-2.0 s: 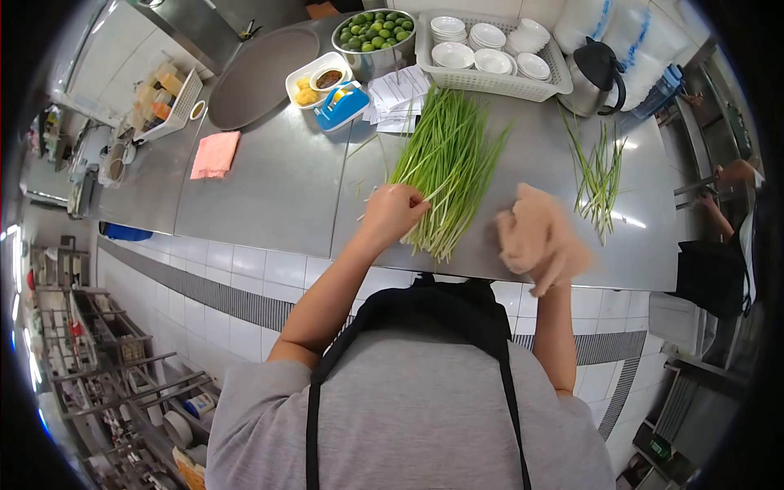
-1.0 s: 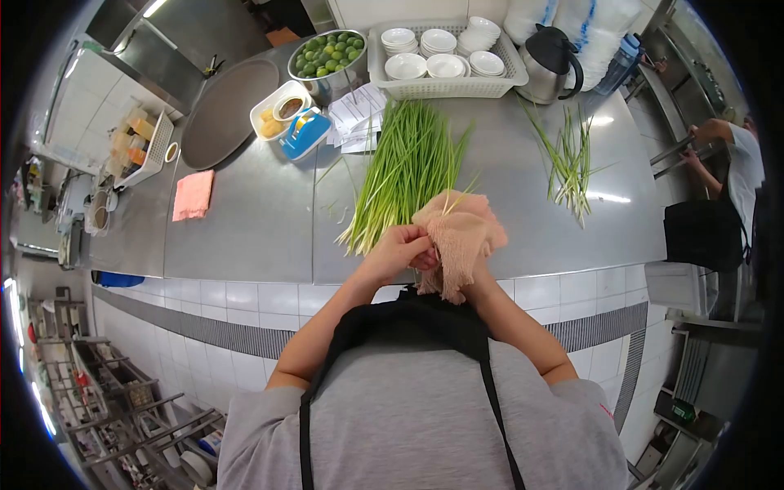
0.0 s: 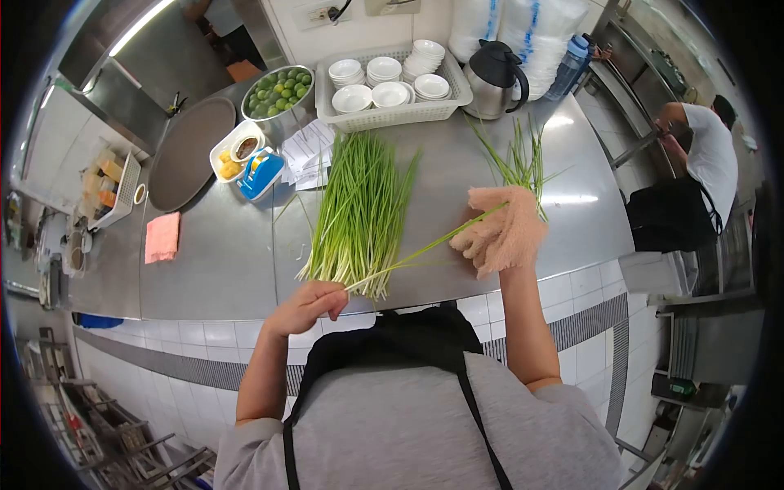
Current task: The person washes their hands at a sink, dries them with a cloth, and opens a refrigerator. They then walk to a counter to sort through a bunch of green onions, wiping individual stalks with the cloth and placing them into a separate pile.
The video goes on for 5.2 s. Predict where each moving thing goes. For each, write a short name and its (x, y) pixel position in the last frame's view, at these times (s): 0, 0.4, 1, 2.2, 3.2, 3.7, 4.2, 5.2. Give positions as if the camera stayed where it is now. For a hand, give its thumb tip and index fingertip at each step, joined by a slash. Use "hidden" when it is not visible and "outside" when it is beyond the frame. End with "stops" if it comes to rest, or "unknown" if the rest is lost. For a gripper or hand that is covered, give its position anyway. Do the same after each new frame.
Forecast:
peach terry cloth: (501, 229) (475, 233) (426, 242) (426, 242) (426, 242) (426, 242) (426, 242) (455, 237)
green onion stalk: (423, 250) (337, 227) (340, 237) (343, 246) (327, 260) (492, 140) hidden hidden
left hand: (344, 294)/(335, 314) (311, 269)/(310, 292) (309, 286)/(307, 301) (302, 295)/(298, 307) (323, 289)/(325, 299) (358, 269)/(352, 273) (360, 252)/(353, 250) (412, 222)/(415, 221)
right hand: (519, 205)/(502, 213) (465, 238)/(469, 231) (374, 195)/(372, 191) (374, 213)/(368, 204) (323, 244)/(330, 249) (483, 155)/(472, 157) (504, 214)/(509, 212) (463, 214)/(465, 200)

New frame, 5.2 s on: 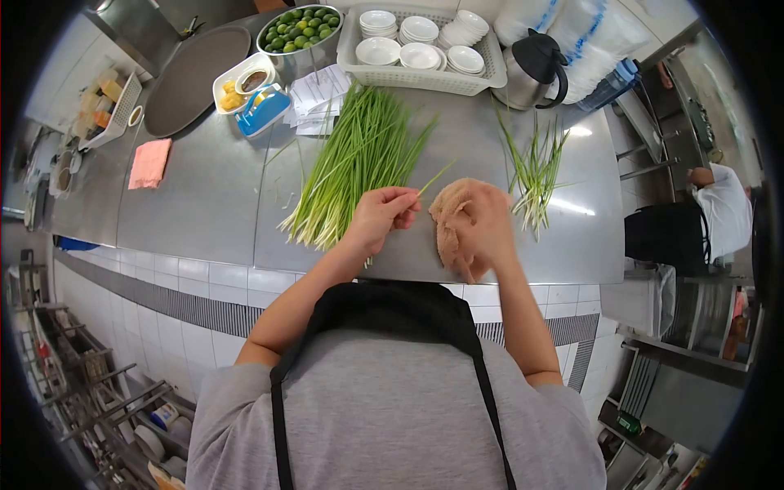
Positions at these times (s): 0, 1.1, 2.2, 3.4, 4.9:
peach terry cloth: (458, 225) (462, 192) (486, 234) (435, 227) (451, 209)
green onion stalk: hidden hidden hidden (408, 177) (423, 175)
left hand: (414, 195)/(417, 195) (405, 206)/(406, 209) (480, 207)/(483, 199) (404, 207)/(407, 212) (417, 227)/(421, 212)
right hand: (469, 199)/(474, 186) (451, 197)/(448, 185) (485, 191)/(477, 190) (409, 212)/(399, 217) (415, 207)/(416, 186)

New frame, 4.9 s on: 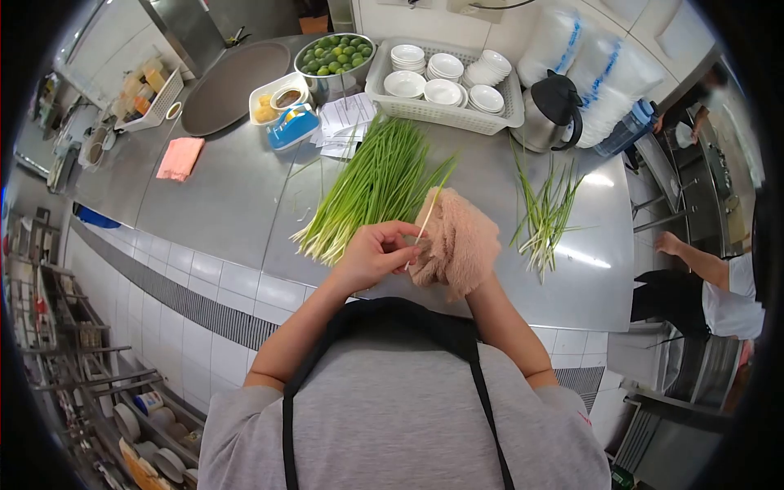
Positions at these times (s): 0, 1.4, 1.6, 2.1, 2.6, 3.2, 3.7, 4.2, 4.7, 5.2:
peach terry cloth: (457, 241) (464, 235) (469, 225) (457, 240) (463, 220) (482, 193) (486, 210) (455, 241) (424, 251) (455, 230)
green onion stalk: (432, 205) (450, 192) (451, 190) (444, 192) (442, 198) (418, 207) hidden hidden hidden hidden
green onion stalk: hidden hidden hidden hidden hidden hidden hidden hidden (374, 201) (432, 204)
left hand: (417, 250)/(424, 237) (432, 217)/(434, 219) (429, 218)/(431, 220) (428, 216)/(435, 223) (418, 223)/(423, 232) (356, 255)/(362, 261) (349, 234)/(339, 243) (361, 242)/(352, 240) (383, 230)/(387, 238) (391, 260)/(384, 279)
right hand: (423, 236)/(427, 217) (431, 219)/(434, 207) (448, 207)/(450, 198) (434, 209)/(430, 226) (449, 197)/(436, 199) (489, 164)/(480, 163) (511, 168)/(502, 172) (462, 204)/(446, 218) (383, 249)/(386, 251) (443, 208)/(437, 210)

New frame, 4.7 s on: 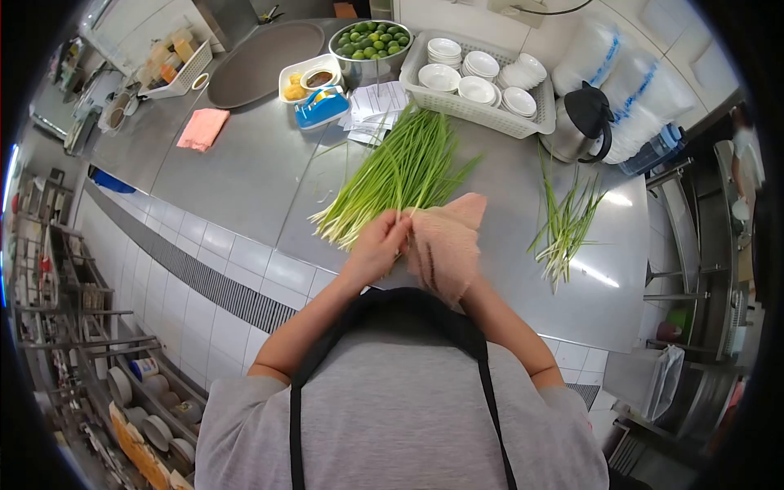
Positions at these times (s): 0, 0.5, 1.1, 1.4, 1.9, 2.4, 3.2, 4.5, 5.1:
peach terry cloth: (446, 246) (479, 229) (540, 209) (503, 228) (470, 244) (462, 248) (462, 248) (470, 263) (486, 235)
green onion stalk: (399, 190) (458, 200) hidden hidden hidden hidden hidden hidden hidden
green onion stalk: hidden hidden hidden hidden hidden hidden hidden (452, 193) (455, 221)
left hand: (406, 220)/(409, 229) (411, 252)/(401, 270) (340, 224)/(359, 228) (397, 230)/(384, 231) (389, 192)/(384, 211) (385, 198)/(386, 200) (360, 197)/(368, 216) (455, 224)/(464, 233) (433, 246)/(437, 257)
right hand: (404, 240)/(406, 242) (468, 206)/(461, 206) (561, 183)/(549, 189) (522, 198)/(513, 199) (468, 257)/(477, 249) (430, 178)/(428, 174) (457, 168)/(457, 164) (470, 244)/(462, 236) (510, 199)/(500, 196)

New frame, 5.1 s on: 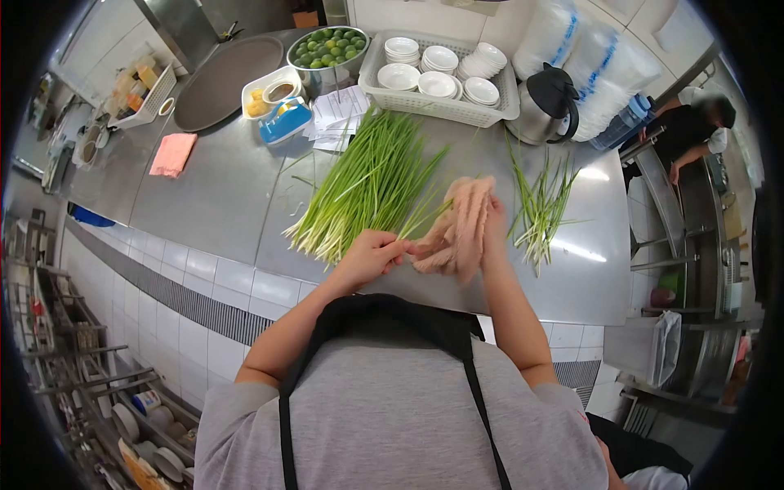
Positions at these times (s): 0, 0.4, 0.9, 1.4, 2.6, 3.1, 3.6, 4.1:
peach terry cloth: (459, 228) (454, 220) (454, 220) (461, 221) (459, 234) (481, 207) (464, 213) (433, 211)
green onion stalk: (426, 218) (437, 206) (566, 205) hidden hidden hidden hidden hidden
green onion stalk: hidden hidden hidden hidden (449, 214) (416, 223) (394, 218) (394, 202)
left hand: (407, 245)/(413, 255) (425, 234)/(427, 245) (367, 198)/(362, 195) (356, 176)/(353, 182) (425, 231)/(420, 236) (351, 263)/(349, 273) (317, 267)/(322, 270) (308, 259)/(315, 263)
right hand: (480, 188)/(470, 187) (422, 214)/(410, 222) (565, 203)/(555, 215) (455, 227)/(460, 214) (458, 212)/(446, 208) (496, 184)/(485, 176) (491, 191)/(483, 180) (475, 180)/(456, 180)

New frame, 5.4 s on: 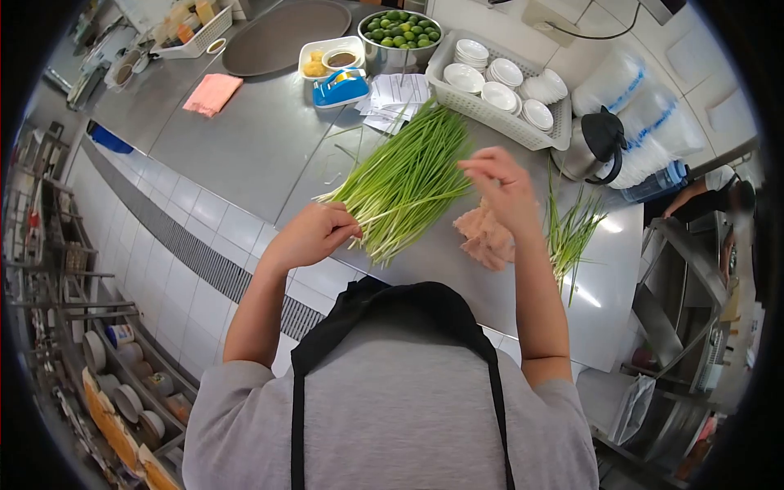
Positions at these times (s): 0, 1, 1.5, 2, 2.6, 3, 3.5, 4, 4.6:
peach terry cloth: (485, 235) (485, 235) (485, 235) (485, 235) (513, 225) (539, 226) (508, 283) (483, 254) (522, 225)
green onion stalk: (410, 205) (387, 216) (399, 225) (466, 194) hidden hidden hidden hidden hidden
left hand: (356, 230)/(358, 235) (344, 252)/(347, 257) (362, 258)/(364, 260) (455, 243)/(459, 236) (473, 246)/(473, 239) (535, 279)/(534, 265) (458, 195)/(447, 196) (463, 217)/(457, 215) (388, 216)/(387, 221)
right hand: (477, 167)/(473, 163) (330, 153)/(325, 148) (323, 140)/(332, 141) (470, 218)/(471, 209) (530, 257)/(536, 250) (518, 265)/(515, 265) (478, 286)/(479, 256) (468, 232)/(464, 221) (555, 194)/(537, 196)

